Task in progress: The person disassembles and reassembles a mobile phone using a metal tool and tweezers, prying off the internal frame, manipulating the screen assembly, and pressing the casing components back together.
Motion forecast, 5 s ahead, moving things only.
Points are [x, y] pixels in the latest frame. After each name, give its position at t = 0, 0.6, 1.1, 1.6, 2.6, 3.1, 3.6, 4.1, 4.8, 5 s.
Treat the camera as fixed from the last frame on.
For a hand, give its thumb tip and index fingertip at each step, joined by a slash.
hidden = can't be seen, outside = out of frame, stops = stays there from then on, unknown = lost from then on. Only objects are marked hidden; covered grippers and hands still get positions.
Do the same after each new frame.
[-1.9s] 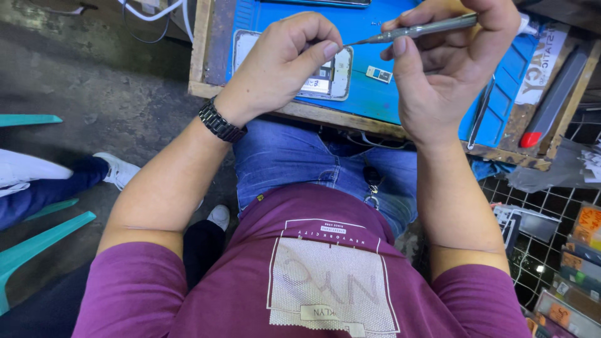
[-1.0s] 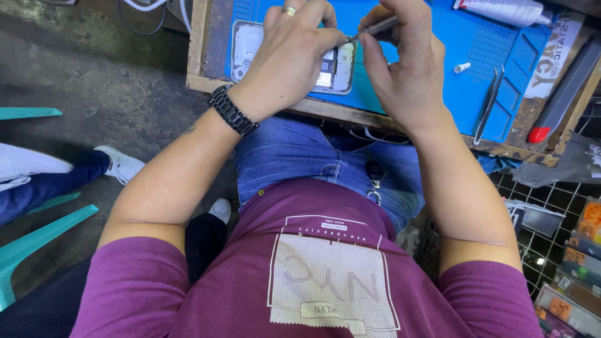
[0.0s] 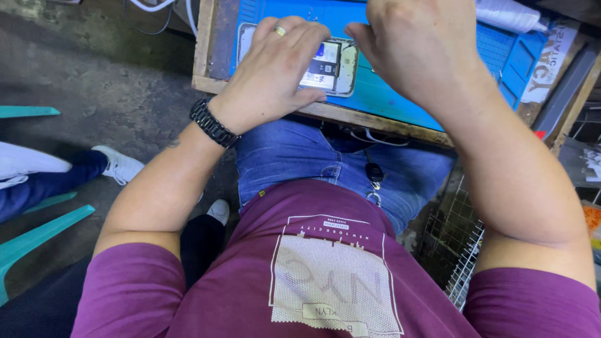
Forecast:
silver precision screwdriver: [366, 36] [357, 44] [354, 45] [358, 39] [423, 35] [418, 28] [402, 30] [383, 37] [382, 43] [381, 44]
left hand: [319, 96]/[325, 36] [307, 73]/[304, 30] [307, 25]/[299, 23] unknown
right hand: [362, 39]/[386, 26] [362, 48]/[386, 31] [361, 51]/[384, 40] [369, 47]/[382, 33] [406, 41]/[471, 15] [395, 40]/[452, 6] [378, 41]/[407, 20] [369, 48]/[396, 16] stops

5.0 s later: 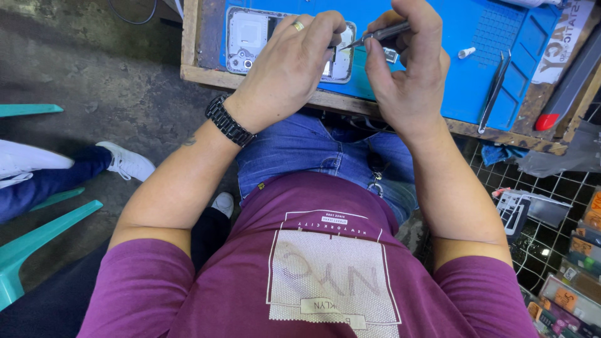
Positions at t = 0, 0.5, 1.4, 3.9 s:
silver precision screwdriver: [383, 32] [366, 39] [352, 45] [431, 23]
left hand: [330, 52]/[339, 28] [319, 81]/[320, 31] [321, 85]/[340, 50] unknown
right hand: [370, 39]/[400, 6] [357, 50]/[372, 38] [357, 59]/[375, 42] [406, 33]/outside

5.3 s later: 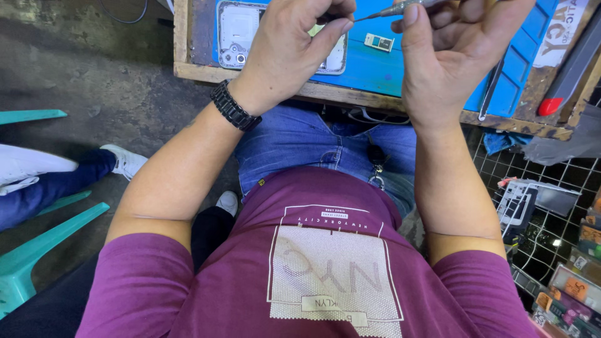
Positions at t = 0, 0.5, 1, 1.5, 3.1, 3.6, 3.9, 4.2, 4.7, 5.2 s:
silver precision screwdriver: [411, 5] [414, 6] [410, 5] [384, 13] hidden hidden hidden outside [429, 12] [423, 15]
left hand: [350, 23]/[349, 8] [350, 24]/[347, 11] [351, 29]/[347, 15] [329, 43]/[346, 24] unknown
right hand: [410, 21]/outside [406, 23]/outside [398, 26]/outside [367, 24]/outside [373, 38]/[401, 21] [369, 32]/[392, 11] unknown

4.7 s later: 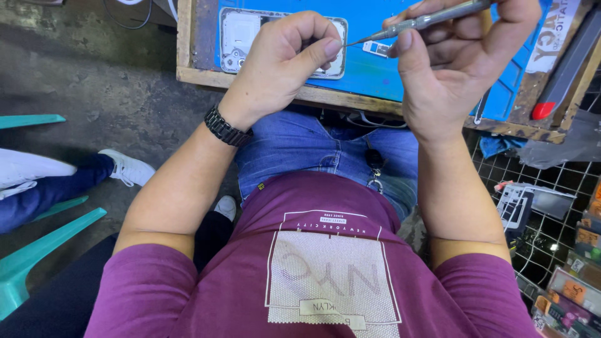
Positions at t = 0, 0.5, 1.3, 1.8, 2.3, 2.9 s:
silver precision screwdriver: [424, 22] [418, 24] [381, 37] [368, 41] [352, 44] hidden
left hand: [337, 45]/[336, 48] [340, 48]/[335, 52] [326, 64]/[334, 56] [320, 62]/[334, 52] [313, 80]/[317, 22] [314, 82]/[313, 26]
right hand: [405, 38]/[487, 1] [399, 44]/outside [364, 47]/[397, 12] [357, 50]/[375, 26] [355, 54]/[372, 42] [352, 48]/[381, 40]

